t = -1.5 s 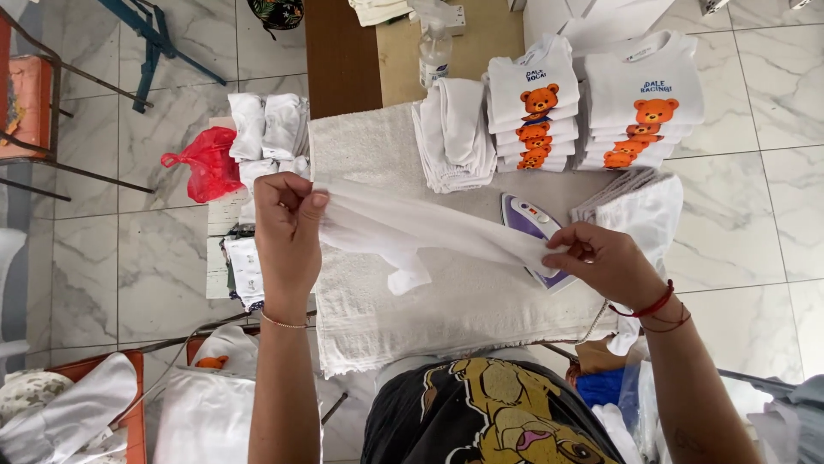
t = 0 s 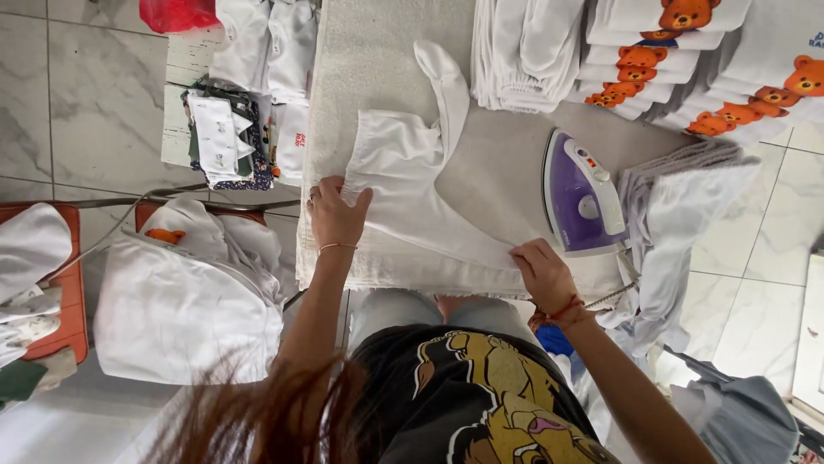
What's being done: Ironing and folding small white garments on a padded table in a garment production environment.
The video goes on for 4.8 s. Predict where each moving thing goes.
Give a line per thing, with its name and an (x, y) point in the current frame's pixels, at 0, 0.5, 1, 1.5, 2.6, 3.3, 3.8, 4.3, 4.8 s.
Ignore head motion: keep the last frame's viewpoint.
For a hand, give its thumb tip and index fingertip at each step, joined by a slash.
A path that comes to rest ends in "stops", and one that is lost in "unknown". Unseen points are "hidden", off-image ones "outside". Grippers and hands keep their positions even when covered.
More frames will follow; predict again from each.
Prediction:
white footed baby pants: (409, 180) (396, 180) (393, 177) (390, 172) (386, 158) (397, 182) (426, 234) (416, 242) (399, 301)
purple and white iron: (582, 196) (573, 182) (511, 254) (452, 240) (406, 215) (563, 229) (578, 230) stops
left hand: (365, 194)/(342, 184) (462, 253)/(468, 247) (365, 197)/(344, 192) (349, 194)/(334, 192) (341, 195)/(333, 191) (367, 153)/(346, 150) (405, 227)/(377, 221) (372, 233)/(339, 235) (306, 336)/(272, 334)
right hand: (516, 256)/(512, 256) (550, 222)/(568, 213) (504, 266)/(502, 241) (442, 250)/(447, 218) (395, 233)/(392, 199) (561, 215)/(585, 179) (451, 206)/(439, 192) (459, 229)/(458, 212) (495, 289)/(499, 276)

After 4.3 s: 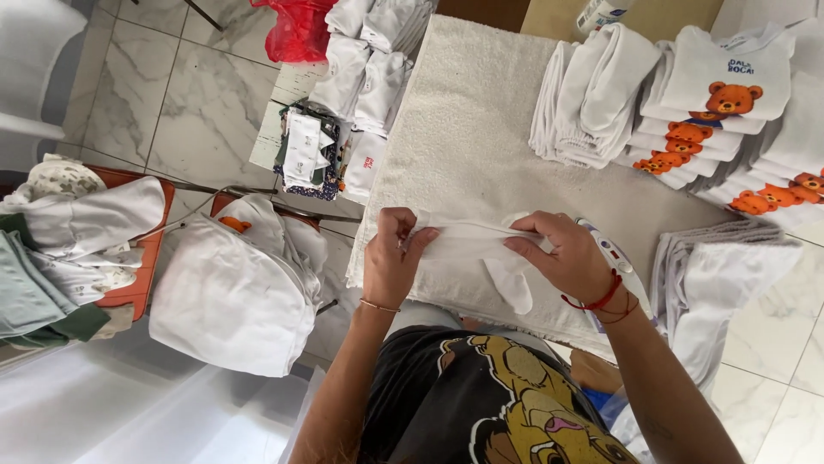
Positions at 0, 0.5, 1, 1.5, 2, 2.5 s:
white footed baby pants: (470, 245) (450, 288) (469, 218) (473, 208) (462, 208) (464, 206)
left hand: (436, 231)/(409, 228) (387, 284)/(358, 281) (479, 165)/(473, 154) (468, 153)/(466, 144) (527, 281)/(536, 267) (542, 279)/(536, 270)
right hand: (508, 241)/(509, 228) (529, 304)/(534, 294) (545, 299)/(554, 289) (560, 301)/(563, 302) (547, 297)/(548, 295) (555, 287)/(553, 279)

